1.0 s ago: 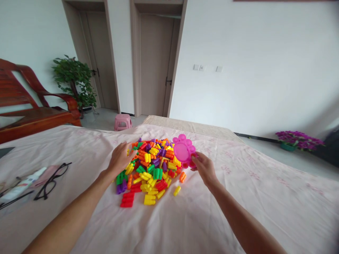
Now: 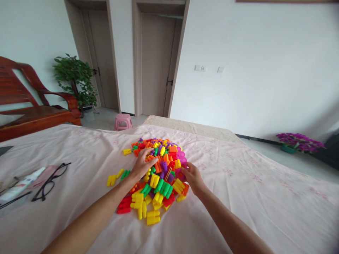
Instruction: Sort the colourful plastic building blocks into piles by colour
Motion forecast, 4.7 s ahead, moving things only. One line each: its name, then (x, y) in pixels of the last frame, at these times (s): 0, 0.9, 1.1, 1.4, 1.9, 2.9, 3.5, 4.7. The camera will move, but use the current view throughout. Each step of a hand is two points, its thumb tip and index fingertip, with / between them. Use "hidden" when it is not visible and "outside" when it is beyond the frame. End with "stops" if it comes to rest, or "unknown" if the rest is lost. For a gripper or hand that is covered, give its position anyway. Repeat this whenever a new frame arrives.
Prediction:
pink flower-shaped plastic plate: (181, 162) (191, 152) (184, 152) (178, 150) (176, 150) (172, 148) (201, 164) (186, 140)
left hand: (156, 158)/(153, 150) (138, 144)/(136, 141) unknown
right hand: (180, 168)/(181, 168) (194, 155)/(194, 154) (187, 156)/(188, 155) (180, 158)/(178, 157) (178, 159)/(176, 158) (183, 157)/(180, 155) (208, 170)/(206, 165) (194, 143)/(192, 142)

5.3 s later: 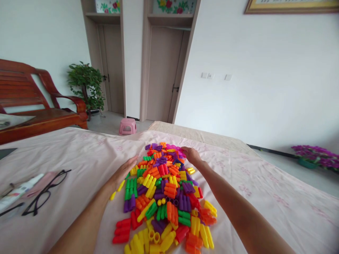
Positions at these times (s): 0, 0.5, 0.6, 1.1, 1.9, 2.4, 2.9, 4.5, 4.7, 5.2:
pink flower-shaped plastic plate: (175, 150) (181, 147) (181, 142) (160, 141) (156, 141) (165, 150) (134, 148) (224, 195) (218, 203) (219, 200)
pile of colourful building blocks: (162, 197) (163, 201) (163, 200) (164, 192) (164, 199) (163, 201) (159, 203) stops
left hand: (136, 161)/(139, 157) (135, 162)/(140, 161) (134, 161)/(139, 161) (129, 156)/(133, 154) (129, 157)/(136, 156) (131, 158)/(138, 160) (117, 154)/(120, 152) (143, 173)/(146, 169) (137, 174)/(138, 170) (138, 176)/(141, 169)
right hand: (184, 152)/(181, 150) (191, 148)/(187, 146) (188, 145)/(187, 143) (167, 142)/(165, 142) (167, 144)/(164, 144) (175, 148)/(171, 148) (146, 147)/(142, 148) (235, 206)/(227, 204) (229, 211)/(223, 214) (228, 207)/(222, 205)

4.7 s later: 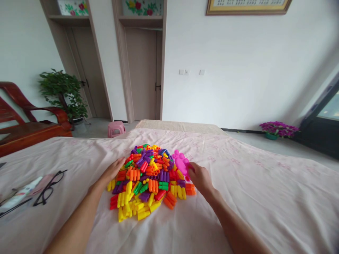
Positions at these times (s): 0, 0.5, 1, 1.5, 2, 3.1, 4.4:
pink flower-shaped plastic plate: (181, 164) (185, 164) (182, 159) (160, 174) (115, 154) (119, 153) (119, 153)
pile of colourful building blocks: (148, 180) (148, 180) (148, 180) (148, 180) (146, 182) (146, 173) (144, 167)
orange building block: (190, 189) (190, 189) (190, 189) hidden hidden hidden (184, 171)
left hand: (125, 160)/(126, 159) (126, 161)/(129, 157) (123, 160)/(126, 159) (153, 172)/(153, 160) (109, 156)/(106, 155) (148, 192)/(153, 174) (147, 171)/(150, 168)
right hand: (191, 169)/(189, 172) (192, 168)/(190, 169) (192, 163)/(192, 159) (175, 177)/(173, 168) (168, 199)/(168, 169) (164, 195)/(163, 168) (183, 162)/(182, 157)

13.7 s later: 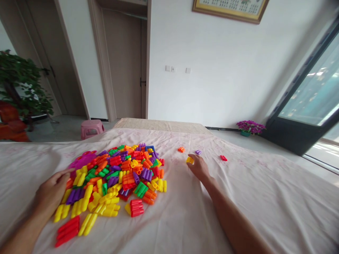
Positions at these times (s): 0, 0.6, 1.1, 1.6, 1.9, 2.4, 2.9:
yellow building block: (190, 161) (196, 164) stops
yellow building block: (162, 186) (162, 186) (186, 160) (207, 164) stops
left hand: (69, 174)/(71, 172) (69, 174)/(72, 172) (70, 173)/(72, 172) (72, 173)/(74, 169) (75, 170)/(77, 165) (61, 174)/(61, 169) (64, 174)/(66, 171)
right hand: (189, 162)/(188, 156) (169, 182)/(168, 172) (185, 163)/(184, 156) (210, 166)/(207, 158) (186, 165)/(181, 160) (164, 175)/(163, 171) (161, 178)/(158, 170)

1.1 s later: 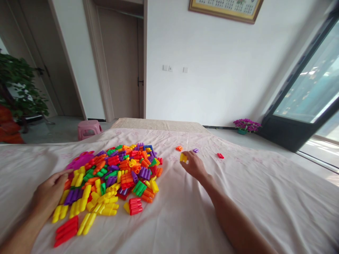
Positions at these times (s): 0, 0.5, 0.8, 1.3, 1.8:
yellow building block: (184, 158) (204, 162) stops
left hand: (67, 174)/(70, 173) (69, 174)/(71, 170) (73, 171)/(75, 166) (59, 175)/(58, 170) (61, 175)/(63, 172)
right hand: (183, 162)/(182, 155) (207, 164)/(204, 156) (184, 163)/(179, 158) (162, 173)/(161, 170) (160, 177)/(156, 169)

